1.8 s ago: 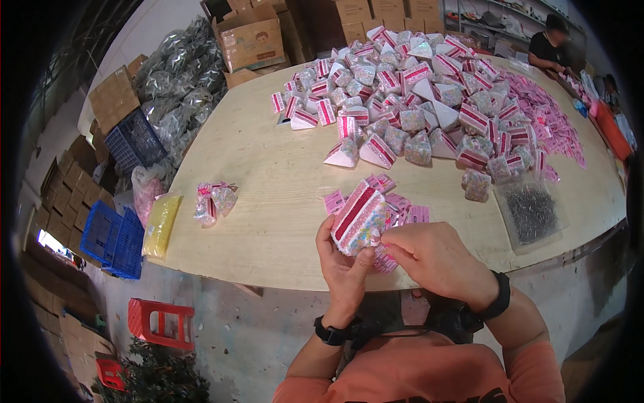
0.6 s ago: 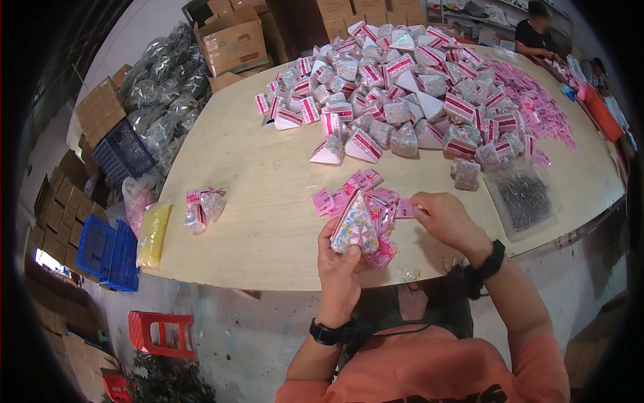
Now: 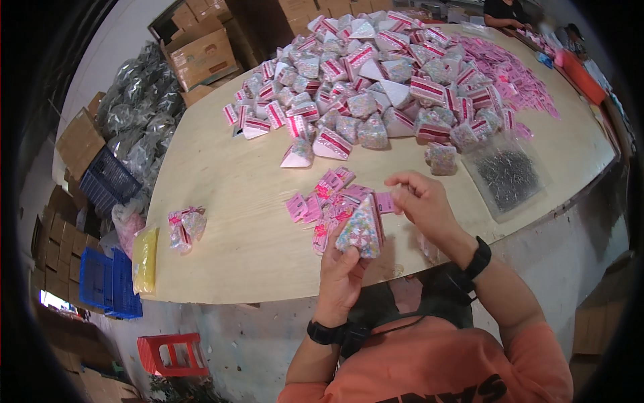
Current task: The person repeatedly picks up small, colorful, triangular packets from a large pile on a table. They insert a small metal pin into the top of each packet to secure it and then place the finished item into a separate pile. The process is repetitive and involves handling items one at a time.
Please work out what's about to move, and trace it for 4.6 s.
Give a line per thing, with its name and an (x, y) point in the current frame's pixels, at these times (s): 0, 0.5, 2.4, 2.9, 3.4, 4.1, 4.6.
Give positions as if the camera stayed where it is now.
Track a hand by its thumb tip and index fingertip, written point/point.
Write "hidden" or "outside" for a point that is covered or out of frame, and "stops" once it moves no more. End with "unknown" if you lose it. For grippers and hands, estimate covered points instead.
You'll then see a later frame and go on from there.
triangular cake-slice packet with sprinkles: (360, 229) (394, 225) (386, 232) (386, 234) (383, 239) (385, 234) (388, 233)
left hand: (354, 247)/(349, 219) (391, 242)/(376, 209) (348, 239)/(370, 210) (381, 250)/(366, 212) (378, 261)/(370, 214) stops
right hand: (394, 193)/(390, 187) (407, 173)/(405, 163) (397, 178)/(392, 166) (396, 181)/(389, 171) (390, 189)/(385, 177) (388, 182)/(384, 175) (389, 179)/(385, 172)

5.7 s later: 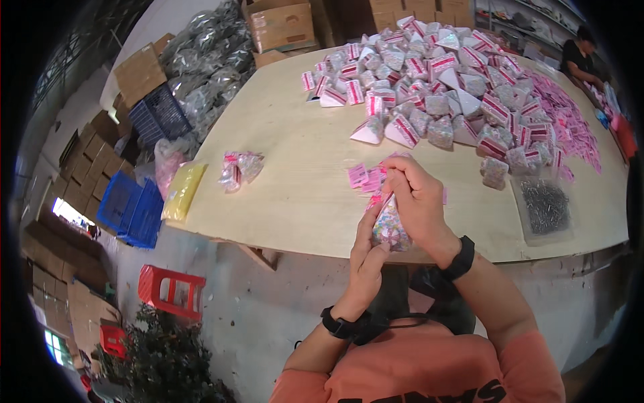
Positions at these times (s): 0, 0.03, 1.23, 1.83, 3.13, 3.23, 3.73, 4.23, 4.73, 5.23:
triangular cake-slice packet with sprinkles: (389, 226) (386, 227) (389, 226) (378, 234) (418, 282) (419, 283) (425, 270) (420, 258) (458, 224) (465, 222)
left hand: (385, 245)/(374, 206) (381, 248)/(371, 207) (377, 237)/(375, 208) (365, 212)/(381, 207) (422, 263)/(427, 257) (424, 261)/(428, 258) (420, 253)/(420, 244) (412, 231)/(416, 238) (450, 200)/(444, 200) (465, 274)/(463, 268)
right hand: (392, 174)/(387, 166) (388, 175)/(383, 167) (386, 173)/(380, 169) (418, 189)/(411, 183) (428, 260)/(424, 256) (430, 259)/(425, 258) (424, 250)/(425, 242) (457, 221)/(451, 216) (503, 222)/(499, 222) (468, 278)/(469, 261)

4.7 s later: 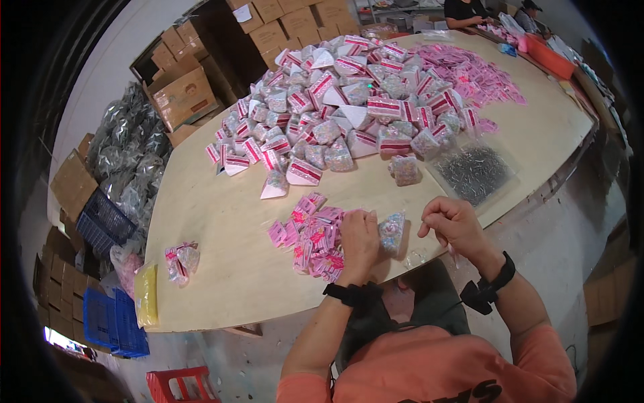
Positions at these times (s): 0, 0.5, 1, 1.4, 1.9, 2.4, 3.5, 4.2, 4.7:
pink paper tag: (453, 256) hidden hidden hidden hidden hidden (430, 276) (443, 284) (453, 289)
left hand: (372, 216)/(368, 218) (409, 283)/(408, 275) (403, 283)/(400, 290) (398, 295)/(400, 295) (411, 292)/(407, 286) (412, 279)/(408, 279) (411, 270)/(412, 279) (390, 254)/(382, 246) (398, 242)/(377, 214)
right hand: (428, 218)/(424, 219) (413, 286)/(404, 272) (408, 289)/(410, 281) (412, 290)/(408, 291) (419, 290)/(415, 286) (421, 282)/(421, 277) (424, 274)/(419, 268) (434, 265)/(433, 257) (431, 253)/(426, 253)

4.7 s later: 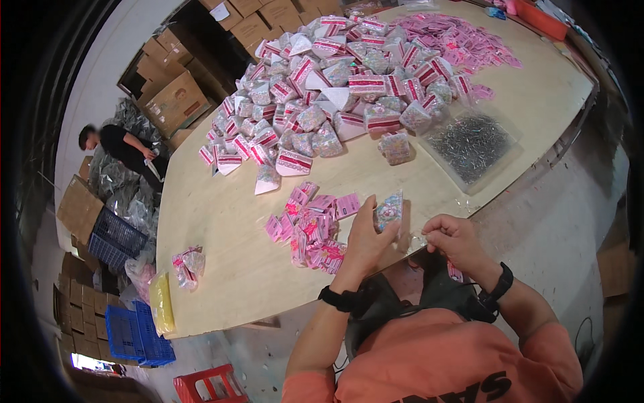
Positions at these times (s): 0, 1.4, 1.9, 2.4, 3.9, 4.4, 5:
triangular cake-slice packet with sprinkles: (388, 214) (333, 235) (335, 233) (330, 229) (321, 228) (317, 232) (259, 270)
pink paper tag: (455, 272) hidden hidden hidden hidden hidden (262, 326)
left hand: (394, 225)/(371, 197) (369, 245)/(320, 220) (366, 249)/(321, 221) (359, 249)/(317, 221) (357, 243)/(318, 219) (359, 247)/(320, 221) (365, 244)/(326, 220)
right hand: (429, 236)/(424, 235) (366, 262)/(363, 249) (369, 262)/(367, 248) (369, 253)/(366, 247) (368, 247)/(368, 241) (367, 249)/(367, 239) (366, 241)/(368, 238)

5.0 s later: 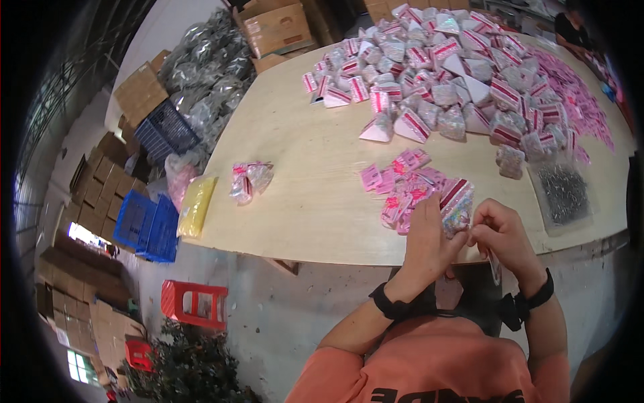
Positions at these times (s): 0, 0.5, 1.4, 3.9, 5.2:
triangular cake-slice packet with sprinkles: (456, 207) (399, 216) (250, 207) stops
pink paper tag: (494, 267) (429, 261) (273, 191) stops
pink paper tag: hidden hidden (398, 207) hidden (364, 191)
left hand: (461, 233)/(440, 193) (402, 235)/(379, 205) (399, 223)/(391, 203) (274, 239)/(191, 105) (361, 175)/(366, 183)
right hand: (473, 229)/(476, 228) (453, 236)/(457, 240) (556, 204)/(558, 200) (556, 195)/(559, 194) (544, 183)/(547, 183)

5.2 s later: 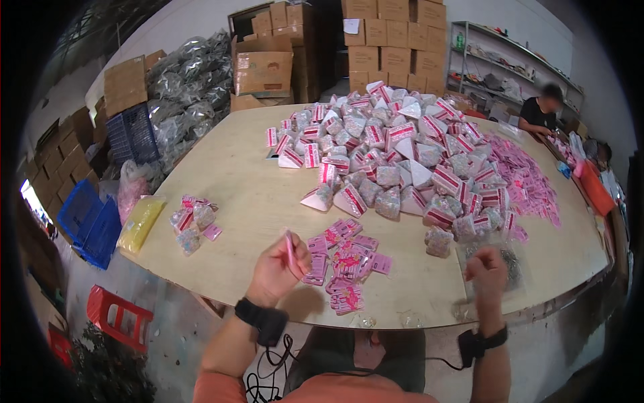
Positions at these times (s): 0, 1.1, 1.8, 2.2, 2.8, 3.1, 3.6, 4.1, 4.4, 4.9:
triangular cake-slice packet with sprinkles: (438, 242) (438, 242) (438, 242) (438, 242) (438, 242) (438, 242) (438, 242) (434, 234) (410, 240) (366, 284)
pink paper tag: (292, 252) (385, 308) (369, 307) (376, 329) hidden hidden hidden hidden hidden hidden
left hand: (292, 238)/(295, 245) (383, 299)/(385, 285) (369, 288)/(365, 289) (371, 295)/(369, 290) (373, 307)/(368, 306) (384, 298)/(380, 307) (429, 270)/(422, 263) (436, 240)/(424, 223) (404, 239)/(406, 244) (348, 273)/(375, 273)
right hand: (470, 261)/(473, 261) (390, 287)/(393, 289) (395, 285)/(391, 283) (379, 298)/(372, 302) (376, 314)/(372, 316) (385, 313)/(390, 306) (429, 312)/(430, 307) (439, 318)/(440, 314) (445, 301)/(442, 302) (420, 292)/(418, 292)

